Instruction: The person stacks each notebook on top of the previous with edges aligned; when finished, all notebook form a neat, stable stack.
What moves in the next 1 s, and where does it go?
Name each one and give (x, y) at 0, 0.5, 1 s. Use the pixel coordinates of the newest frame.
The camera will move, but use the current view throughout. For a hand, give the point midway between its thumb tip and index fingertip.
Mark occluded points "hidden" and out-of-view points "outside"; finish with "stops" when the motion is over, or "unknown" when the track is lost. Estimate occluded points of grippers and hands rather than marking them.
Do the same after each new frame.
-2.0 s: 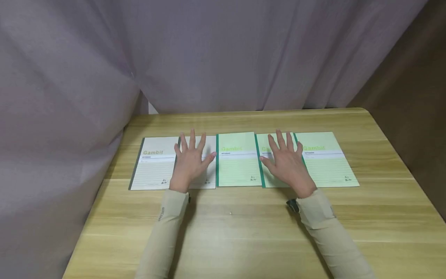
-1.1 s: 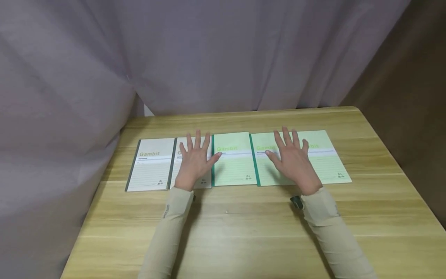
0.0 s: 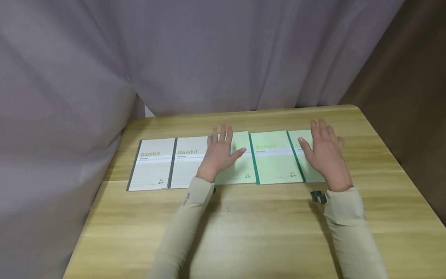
left hand: (245, 137) (258, 138) (268, 138)
right hand: (313, 129) (320, 128) (324, 128)

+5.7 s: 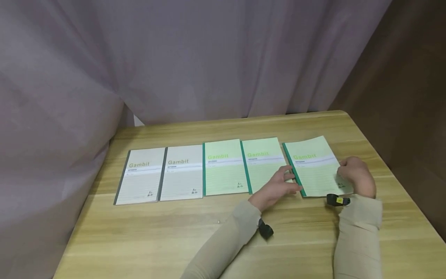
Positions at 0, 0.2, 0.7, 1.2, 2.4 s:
green Gambit notebook: (316, 165) (315, 165) (314, 164) (310, 161) (291, 156)
left hand: (304, 177) (303, 176) (300, 175) (297, 172) (277, 161)
right hand: (349, 170) (348, 170) (347, 166) (345, 164) (321, 160)

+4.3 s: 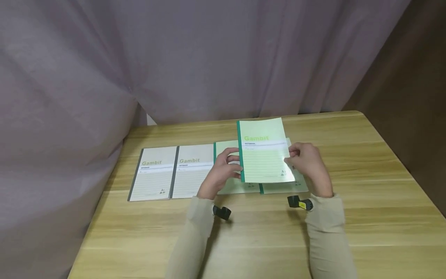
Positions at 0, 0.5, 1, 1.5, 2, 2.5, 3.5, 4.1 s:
green Gambit notebook: (265, 150) (252, 153) (244, 156) (240, 159) (237, 162) stops
left hand: (248, 158) (237, 160) (229, 163) (226, 167) (223, 167) (222, 168) (225, 168) (223, 164)
right hand: (293, 155) (281, 158) (272, 160) (267, 164) (263, 166) (262, 169) (263, 171) (264, 163)

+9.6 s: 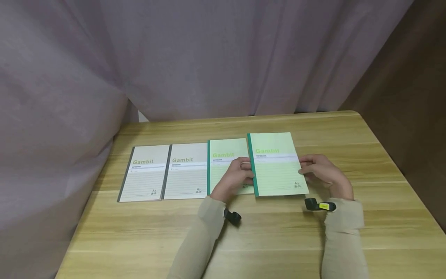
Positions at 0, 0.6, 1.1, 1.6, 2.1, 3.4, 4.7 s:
green Gambit notebook: (277, 164) (271, 160) (266, 158) (258, 157) (251, 157) (236, 159) (232, 163)
left hand: (260, 167) (254, 162) (248, 160) (240, 158) (234, 158) (220, 162) (217, 165)
right hand: (303, 166) (298, 162) (294, 158) (285, 159) (279, 159) (263, 161) (257, 166)

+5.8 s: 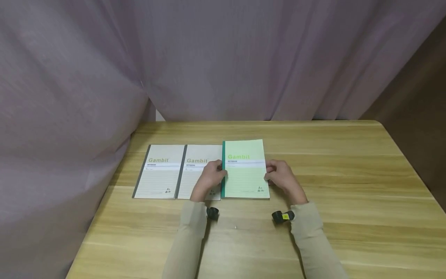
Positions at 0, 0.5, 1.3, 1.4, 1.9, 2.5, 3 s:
left hand: (234, 168) (234, 170) (232, 169) (231, 167) (228, 166) (212, 165) (198, 163)
right hand: (271, 171) (271, 172) (271, 172) (271, 172) (270, 167) (257, 163) (246, 159)

